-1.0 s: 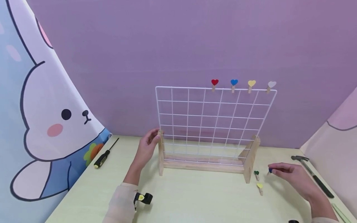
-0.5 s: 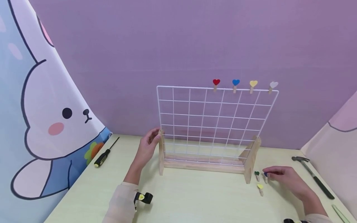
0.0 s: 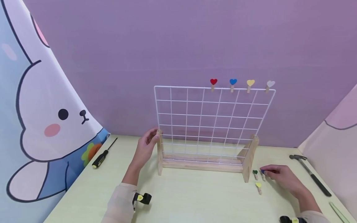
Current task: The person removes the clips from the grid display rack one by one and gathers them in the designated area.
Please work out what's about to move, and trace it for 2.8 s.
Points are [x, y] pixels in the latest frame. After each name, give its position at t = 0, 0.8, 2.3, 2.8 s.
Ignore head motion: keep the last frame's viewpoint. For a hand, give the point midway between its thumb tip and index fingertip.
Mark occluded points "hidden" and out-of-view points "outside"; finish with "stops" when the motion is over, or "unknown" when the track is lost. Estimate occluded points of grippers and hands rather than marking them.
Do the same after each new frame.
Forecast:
right hand: [261, 171] [260, 173] [303, 107] [293, 77]

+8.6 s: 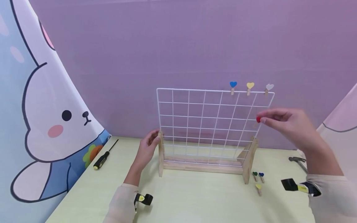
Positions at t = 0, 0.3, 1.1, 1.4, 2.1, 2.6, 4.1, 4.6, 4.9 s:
red heart clip: [259, 120] [260, 139] [267, 167] [269, 175] [269, 186] [266, 189] stops
right hand: [259, 120] [261, 138] [267, 166] [269, 173] [268, 184] [264, 187] [264, 187] [263, 186] [267, 185]

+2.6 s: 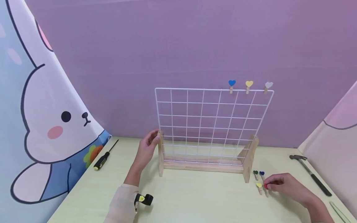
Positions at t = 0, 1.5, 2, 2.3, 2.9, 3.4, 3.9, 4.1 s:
right hand: [265, 186] [264, 186] [264, 185] [267, 184] [297, 137] [302, 99] [292, 79] [285, 73]

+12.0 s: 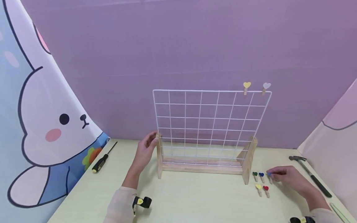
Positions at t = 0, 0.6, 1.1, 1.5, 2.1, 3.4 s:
right hand: [268, 175] [268, 174] [267, 175] [267, 173] [276, 150] [281, 85]

